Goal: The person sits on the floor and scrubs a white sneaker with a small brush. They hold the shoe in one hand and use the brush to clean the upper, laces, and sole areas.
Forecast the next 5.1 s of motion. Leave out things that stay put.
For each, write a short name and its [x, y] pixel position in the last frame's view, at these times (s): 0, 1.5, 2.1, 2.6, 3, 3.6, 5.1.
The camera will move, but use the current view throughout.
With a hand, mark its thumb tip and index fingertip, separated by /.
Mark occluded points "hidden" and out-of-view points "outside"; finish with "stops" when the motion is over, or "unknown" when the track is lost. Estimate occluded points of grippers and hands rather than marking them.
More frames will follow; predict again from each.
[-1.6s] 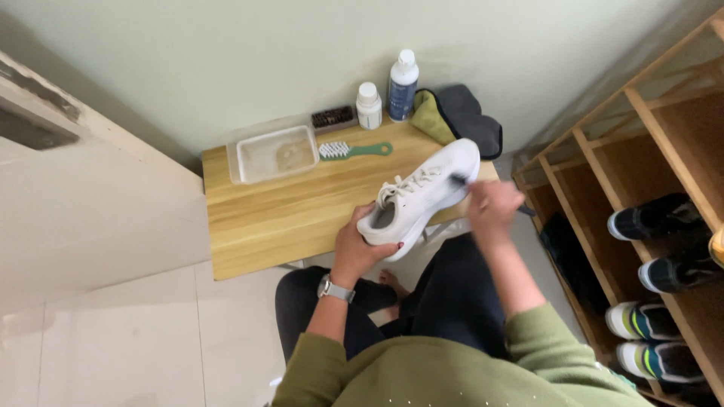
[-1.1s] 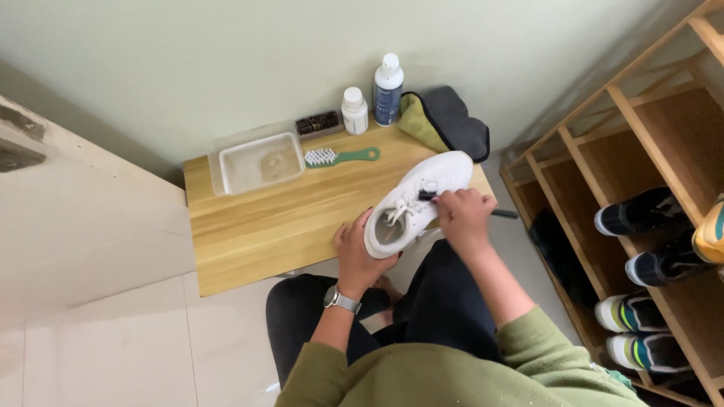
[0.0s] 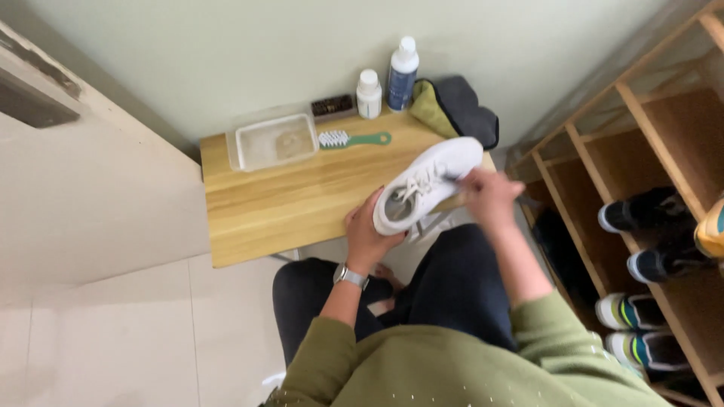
small black brush: [475, 189] [484, 194] [489, 192] [491, 189] [493, 188] [491, 200] [477, 191]
left hand: [405, 236]/[383, 190] [408, 251]/[401, 213] unknown
right hand: [470, 185]/[464, 186] [469, 184]/[473, 195] [471, 183]/[476, 189] [473, 180]/[478, 189] [476, 182]/[478, 188] [476, 189]/[479, 196] [457, 188]/[455, 187]

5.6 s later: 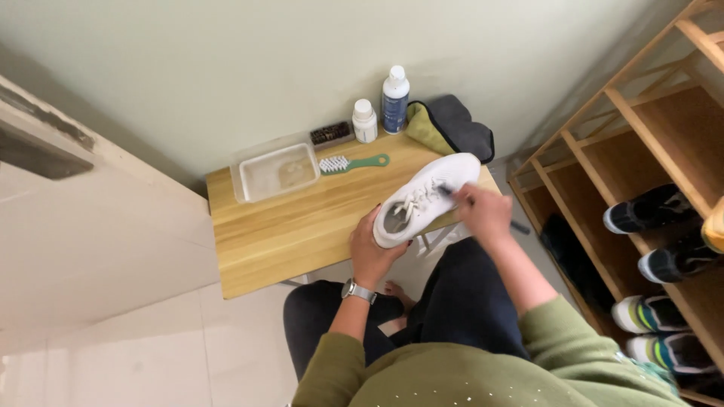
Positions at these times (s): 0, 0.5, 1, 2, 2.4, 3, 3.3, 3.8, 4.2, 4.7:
white sneaker: [425, 198] [426, 199] [424, 196] [422, 198] [422, 200] [424, 219] [429, 223] [429, 221] [429, 219] [413, 205]
small black brush: [475, 205] [466, 219] [475, 217] [466, 215] [469, 210] [476, 216] [465, 236] [469, 232] [455, 240] [450, 207]
left hand: [409, 244]/[380, 207] [408, 246]/[378, 207] [409, 243]/[379, 205] [408, 245]/[378, 207] [407, 244]/[379, 209] [413, 250]/[425, 248] [422, 251]/[433, 253] [422, 252]/[433, 248] [420, 256]/[428, 252] [394, 248]/[401, 237]
right hand: [459, 199]/[459, 203] [450, 211]/[453, 215] [462, 207]/[463, 208] [452, 208]/[450, 209] [450, 204]/[453, 204] [457, 220]/[457, 222] [445, 232]/[446, 238] [448, 232]/[447, 238] [443, 233]/[440, 237] [433, 200]/[436, 205]

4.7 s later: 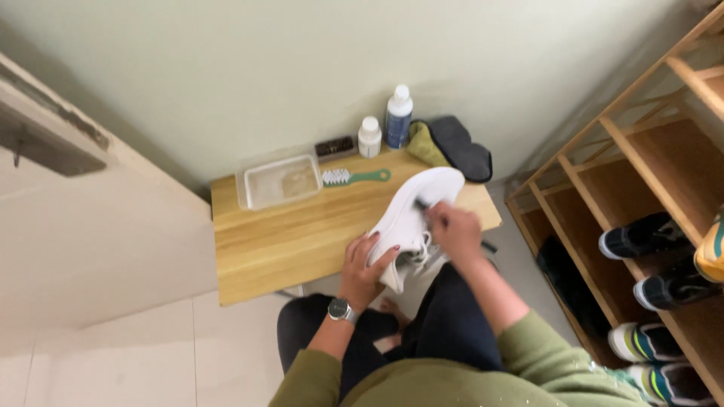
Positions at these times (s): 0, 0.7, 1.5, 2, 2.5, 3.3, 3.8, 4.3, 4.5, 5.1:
small black brush: [448, 222] [445, 222] [436, 224] [441, 228] [438, 224] [437, 235] [446, 225] [454, 223] [448, 225] [445, 221]
left hand: [392, 259]/[400, 248] [398, 257]/[406, 244] [395, 254]/[403, 242] [394, 253]/[405, 243] [389, 251]/[403, 242] [388, 250]/[399, 240] [387, 253]/[395, 237] [388, 254]/[380, 227] [389, 251]/[374, 224] [390, 260]/[366, 219]
right hand: [432, 214]/[435, 219] [431, 214]/[433, 219] [425, 216]/[427, 218] [418, 223]/[422, 227] [414, 227]/[418, 228] [416, 229]/[420, 233] [424, 217]/[426, 216] [439, 213]/[440, 216] [439, 216]/[433, 213] [431, 213]/[430, 215]

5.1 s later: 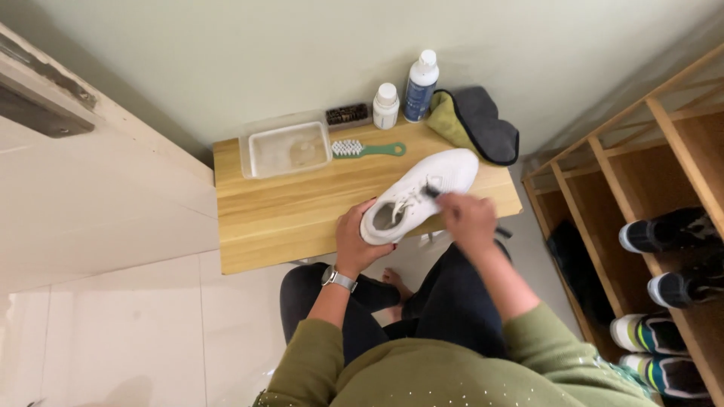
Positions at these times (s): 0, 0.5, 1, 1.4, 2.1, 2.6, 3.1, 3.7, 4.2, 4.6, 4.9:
white sneaker: [419, 196] [421, 200] [423, 200] [425, 199] [431, 198] [435, 194] [434, 195] [439, 191] [439, 189] [446, 194] [451, 195]
small black brush: [460, 208] [467, 210] [492, 194] [501, 200] [508, 186] [521, 166] [526, 185] [531, 175] [526, 178] [519, 196] [514, 194]
left hand: [398, 246]/[375, 201] [400, 250]/[379, 205] [402, 253]/[381, 204] [402, 251]/[382, 202] [405, 251]/[387, 203] [409, 249]/[390, 203] [410, 247]/[392, 201] [413, 235]/[394, 194] [412, 236]/[396, 195] [402, 219]/[417, 208] [395, 233]/[418, 203]
right hand: [446, 197]/[444, 200] [460, 196]/[459, 200] [476, 186]/[478, 193] [484, 188]/[490, 192] [492, 175]/[497, 177] [506, 156]/[508, 160] [515, 174]/[515, 177] [512, 164]/[511, 166] [516, 168]/[514, 172] [535, 173]/[525, 178] [534, 174]/[524, 179]

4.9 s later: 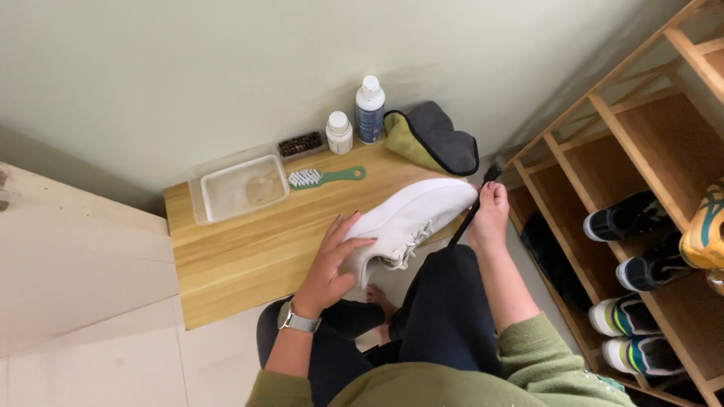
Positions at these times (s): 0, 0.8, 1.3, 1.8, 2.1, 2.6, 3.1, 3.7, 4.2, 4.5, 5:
white sneaker: [407, 224] [411, 242] [408, 260] [409, 258] [408, 256] [405, 254] [409, 254] [405, 255] [401, 263] [396, 254] [391, 251]
small black brush: [475, 207] [458, 244] [455, 258] [455, 282] [453, 274] [445, 280] [455, 263] [456, 257] [446, 238] [418, 257] [425, 247]
left hand: [356, 271]/[375, 237] [418, 252]/[407, 225] [400, 265]/[408, 248] [403, 267]/[412, 252] [398, 264]/[408, 250] [391, 262]/[401, 249] [400, 263]/[407, 249] [400, 262]/[406, 248] [385, 279]/[393, 263] [364, 286]/[366, 263] [358, 281]/[368, 255]
right hand: [492, 185]/[483, 191] [460, 243]/[444, 231] [441, 259]/[449, 249] [427, 289]/[446, 269] [434, 281]/[449, 260] [424, 295]/[435, 270] [434, 280]/[446, 256] [431, 289]/[444, 260] [423, 257]/[439, 246] [390, 273]/[407, 263] [402, 265]/[415, 254]

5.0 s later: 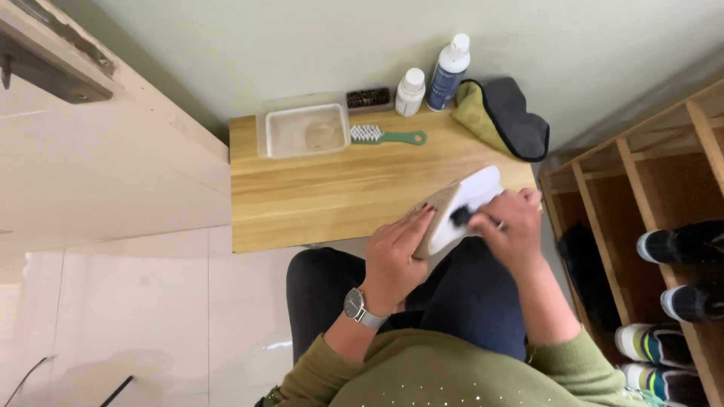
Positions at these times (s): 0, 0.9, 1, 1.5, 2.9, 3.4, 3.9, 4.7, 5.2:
small black brush: [488, 216] [482, 230] [478, 234] [469, 243] [513, 205] [492, 217] [525, 199] [524, 204] [518, 200]
left hand: [416, 234]/[435, 209] [447, 249]/[440, 216] [437, 242]/[442, 214] [418, 246]/[439, 219] [426, 231]/[408, 197] [426, 230]/[405, 203] [418, 231]/[405, 204] stops
right hand: [461, 228]/[474, 222] [449, 251]/[467, 243] [451, 243]/[468, 236] [449, 251]/[467, 244] [493, 194]/[505, 208] [475, 204]/[487, 217] [499, 190]/[512, 205] [493, 200]/[508, 209] [495, 195]/[507, 209]

